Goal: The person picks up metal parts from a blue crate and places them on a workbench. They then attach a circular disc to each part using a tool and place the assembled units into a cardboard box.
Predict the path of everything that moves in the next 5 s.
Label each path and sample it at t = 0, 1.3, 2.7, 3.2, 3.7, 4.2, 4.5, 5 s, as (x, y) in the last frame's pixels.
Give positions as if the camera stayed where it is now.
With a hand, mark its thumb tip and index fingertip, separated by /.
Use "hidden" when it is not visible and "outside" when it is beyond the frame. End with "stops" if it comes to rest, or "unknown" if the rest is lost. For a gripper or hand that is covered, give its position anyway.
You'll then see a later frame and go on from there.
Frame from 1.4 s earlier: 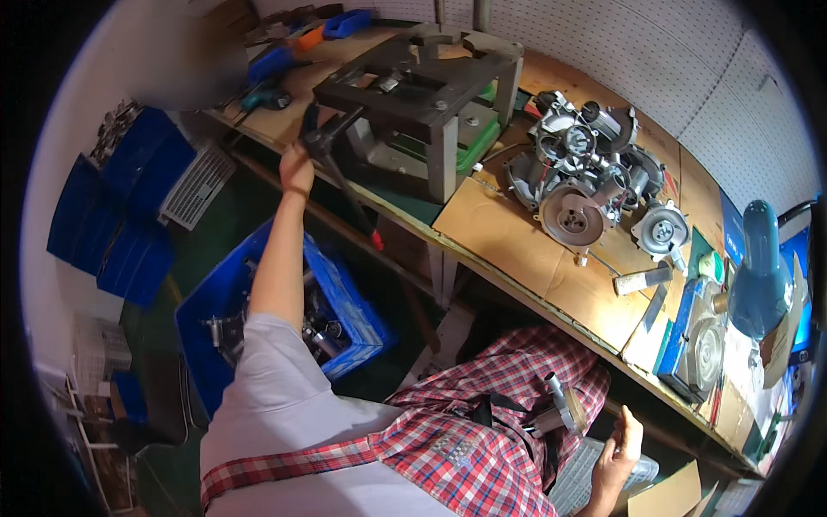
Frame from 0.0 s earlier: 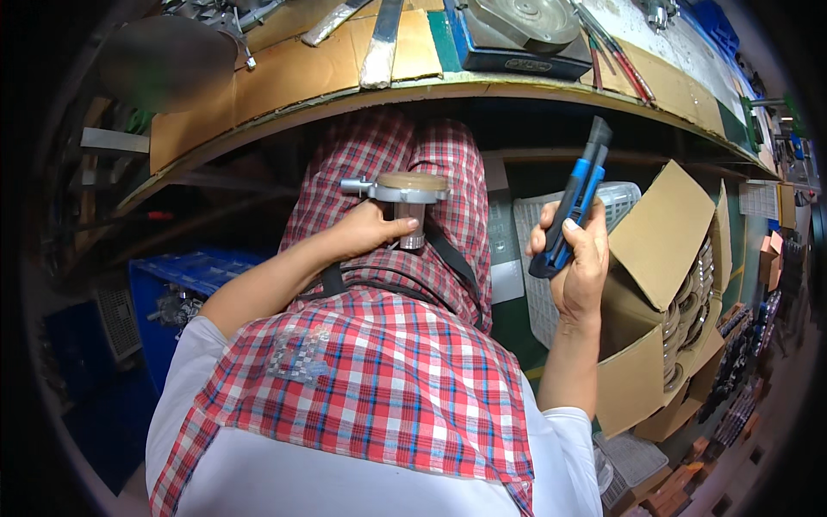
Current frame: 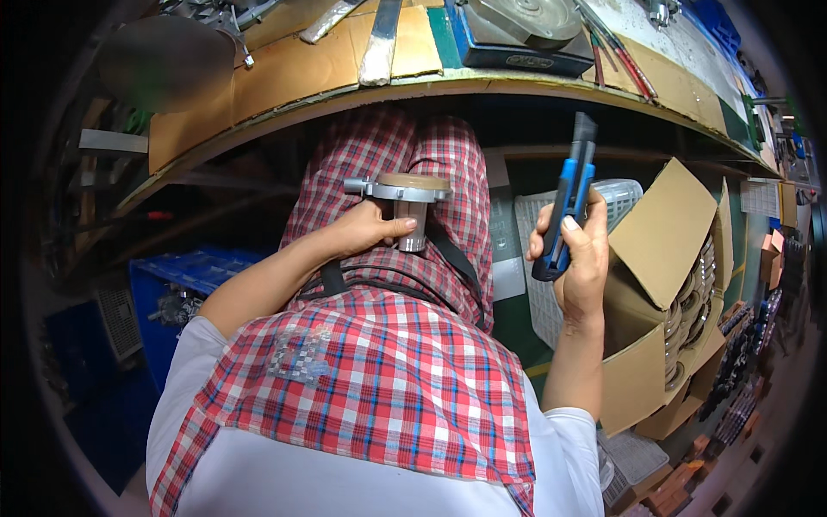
blue and black utility knife: (569, 200) (477, 214) (472, 219) (464, 212) (457, 208) stops
left hand: (416, 225)/(408, 220) (406, 187)/(413, 179) (414, 190)/(424, 179) (403, 185)/(406, 182) (395, 181)/(405, 174) (406, 190)/(416, 180) (406, 185)/(416, 179) (399, 185)/(405, 178)
right hand: (562, 217)/(564, 188) (515, 231)/(507, 212) (510, 237)/(493, 206) (492, 233)/(487, 211) (483, 224)/(482, 205) (483, 223)/(481, 209) (481, 223)/(478, 205) (478, 225)/(477, 203)

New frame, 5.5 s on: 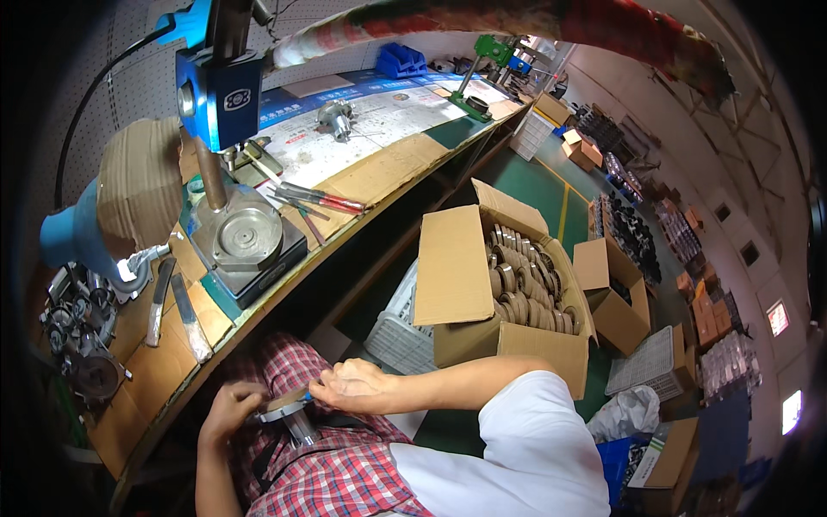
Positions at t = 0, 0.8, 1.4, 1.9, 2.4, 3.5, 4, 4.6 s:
metal pump housing with tan circular disc: (288, 412) (296, 412) (294, 410) (296, 409) (292, 408) (292, 408) (294, 409) (236, 409)
blue and black utility knife: (310, 396) (319, 392) (321, 392) (324, 392) (364, 353) hidden hidden hidden
left hand: (263, 403)/(266, 397) (283, 404)/(284, 397) (280, 401)/(281, 391) (273, 403)/(274, 395) (256, 401)/(258, 395) unknown
right hand: (331, 393)/(326, 383) (349, 385)/(324, 376) (354, 384)/(328, 375) (356, 385)/(330, 377) (390, 354)/(372, 343) (298, 373)/(285, 351) (318, 408)/(294, 386) (235, 407)/(207, 377)

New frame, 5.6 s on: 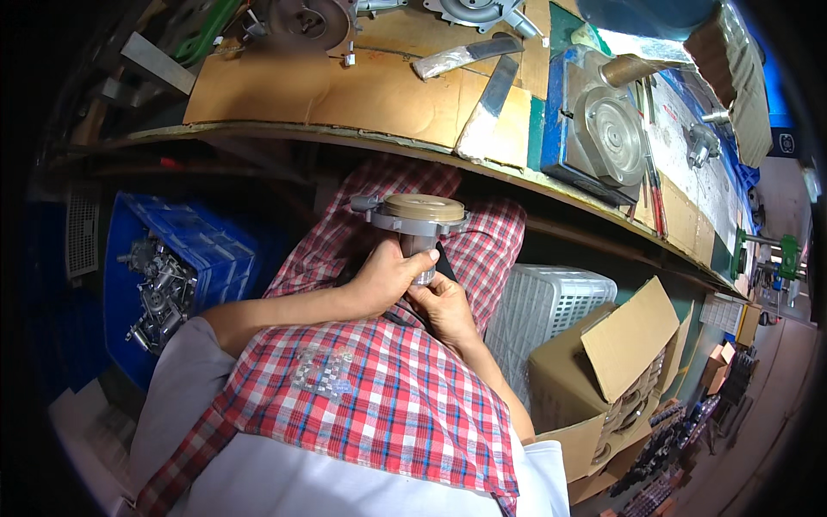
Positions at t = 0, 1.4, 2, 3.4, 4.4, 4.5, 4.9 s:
metal pump housing with tan circular disc: (419, 226) (362, 220) (385, 233) (382, 244) (379, 240) (378, 241) (366, 230)
straight flat metal scraper with taped handle: (487, 107) (548, 208) (490, 244) (469, 264) (456, 275) (455, 275) (487, 294)
left hand: (433, 256)/(432, 252) (386, 252)/(387, 224) (407, 260)/(404, 242) (405, 271)/(403, 244) (405, 267)/(404, 249) (404, 269)/(404, 249) (391, 257)/(389, 230)
right hand: (407, 285)/(402, 280) (531, 242)/(533, 223) (480, 281)/(484, 238) (504, 289)/(493, 268) (475, 300)/(469, 274) (473, 300)/(468, 274) (521, 308)/(510, 277)

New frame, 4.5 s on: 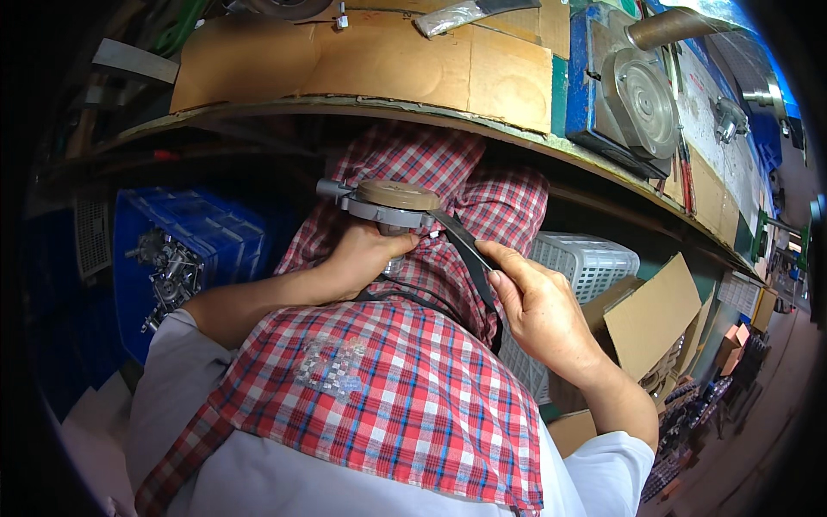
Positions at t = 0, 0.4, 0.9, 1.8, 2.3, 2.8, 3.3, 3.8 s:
metal pump housing with tan circular disc: (390, 211) (377, 200) (439, 176) (457, 207) (459, 211) (454, 204) (521, 232) (768, 248)
straight flat metal scraper with taped handle: (473, 247) (509, 269) (519, 57) stops
left hand: (419, 240)/(418, 218) (405, 228)/(402, 199) (436, 206)/(453, 174) (455, 231)/(468, 209) (455, 243)/(479, 218) (461, 246)/(474, 214) (440, 305)/(481, 233) (385, 43)/(419, 8)
right hand: (493, 274)/(487, 245) (546, 284)/(533, 249) (513, 208)/(516, 190) (435, 271)/(439, 259) (442, 278)/(447, 266) (475, 265)/(493, 236) (490, 258)/(497, 225) (753, 226)/(751, 225)

